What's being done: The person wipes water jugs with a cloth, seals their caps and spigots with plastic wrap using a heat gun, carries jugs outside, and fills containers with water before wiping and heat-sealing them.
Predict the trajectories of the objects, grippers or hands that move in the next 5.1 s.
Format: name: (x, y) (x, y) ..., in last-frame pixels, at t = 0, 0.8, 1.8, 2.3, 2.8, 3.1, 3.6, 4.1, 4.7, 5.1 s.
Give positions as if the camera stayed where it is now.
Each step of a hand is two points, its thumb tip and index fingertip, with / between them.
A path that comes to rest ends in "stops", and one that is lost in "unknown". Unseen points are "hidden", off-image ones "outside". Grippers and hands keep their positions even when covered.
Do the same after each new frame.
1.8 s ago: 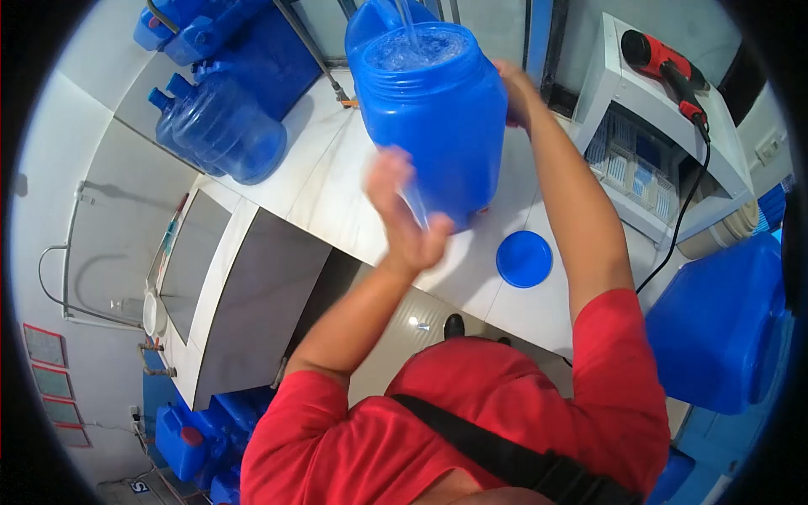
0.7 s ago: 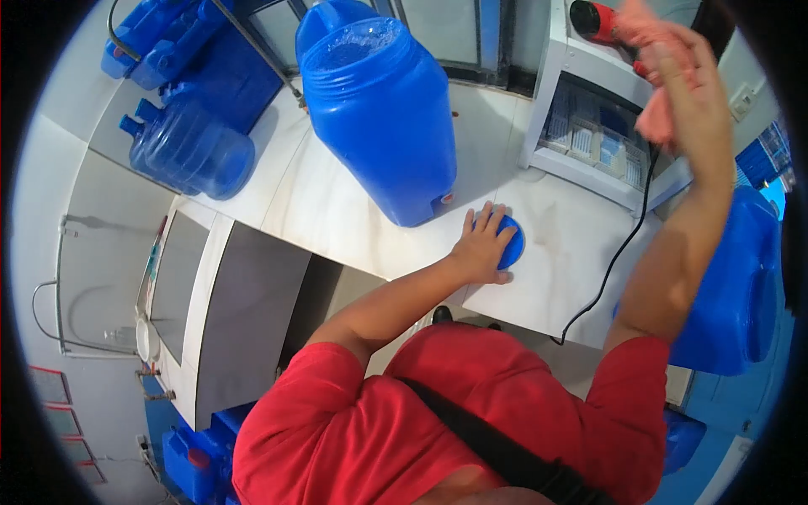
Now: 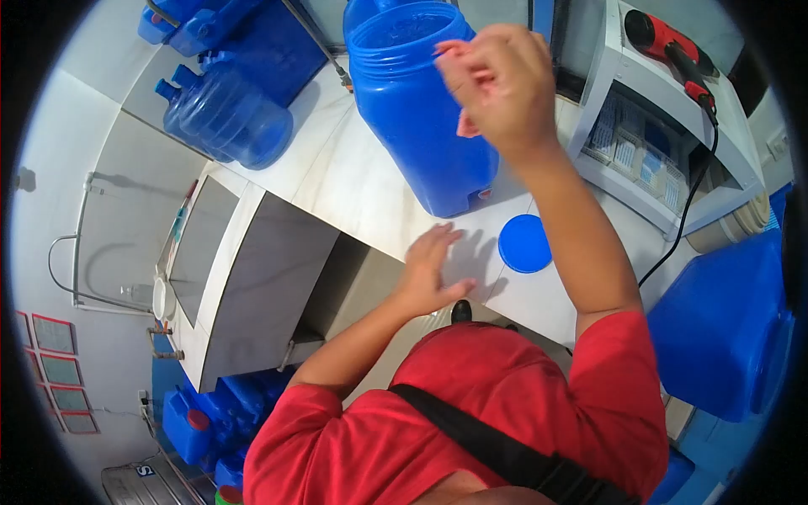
round blue jug lid: (526, 244) (526, 244) (540, 247) outside (399, 14) (401, 15) stops
pink cloth: (465, 86) (537, 52) (690, 99) (739, 131) stops
printed plastic seal band: hidden hidden hidden hidden hidden (635, 117) (605, 212) (550, 203) (393, 38) (394, 37)
left hand: (469, 281)/(460, 231) (420, 252)/(395, 204) (529, 276)/(560, 224) (451, 23)/outside (468, 37)/outside (470, 23)/outside (615, 214)/(614, 148) (507, 161)/(497, 136) (328, 22)/(319, 3) outside
right hand: (445, 64)/(465, 62) (525, 28)/(526, 34) (724, 90)/(729, 80) (609, 136)/(609, 135) (629, 118)/(629, 120) (646, 122)/(645, 123) (650, 172)/(640, 161) (605, 207)/(593, 201) (436, 8)/outside (401, 1)/outside

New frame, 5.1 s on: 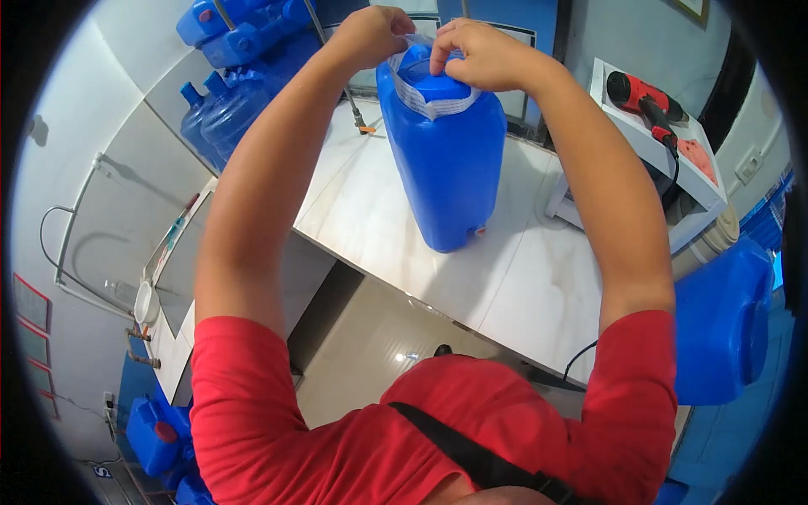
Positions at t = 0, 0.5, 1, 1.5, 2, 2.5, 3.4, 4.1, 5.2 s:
printed plastic seal band: (434, 86) (440, 76) (448, 83) (447, 91) (449, 90) (446, 89) (441, 86) (453, 88) (453, 88)
red and black heat gun: (646, 101) (646, 101) (646, 101) (643, 98) (697, 74) (649, 215) (602, 229) (586, 245) (586, 236)
left hand: (404, 48)/(403, 30) (424, 53)/(416, 43) (463, 54)/(448, 37) (481, 103)/(478, 47) (455, 81)/(452, 16) (451, 105)/(473, 65) (485, 76)/(452, 35) (537, 84)/(475, 60) (462, 52)/(416, 55)
right hand: (448, 59)/(442, 56) (456, 31)/(480, 46) (503, 83)/(499, 61) (632, 102)/(647, 111) (685, 94)/(675, 98) (623, 277)/(628, 231) (582, 299)/(577, 267) (578, 297)/(575, 273) (577, 300)/(572, 275)

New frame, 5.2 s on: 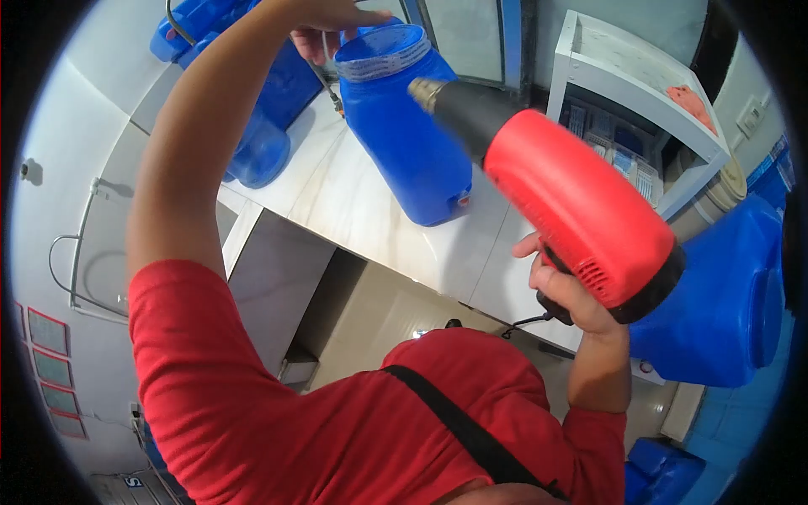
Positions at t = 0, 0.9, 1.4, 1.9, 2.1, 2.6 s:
red and black heat gun: (562, 196) (619, 39) (623, 55) stops
left hand: (395, 21)/(359, 33) (422, 44)/(407, 20) (418, 60)/(381, 10) (368, 78)/(341, 4) (371, 74)/outside (377, 85)/outside
right hand: (540, 270)/(532, 242) (628, 59)/(638, 50) (384, 29)/(380, 31) (404, 32)/(406, 37) (394, 13)/(397, 29) (406, 28)/(405, 27)

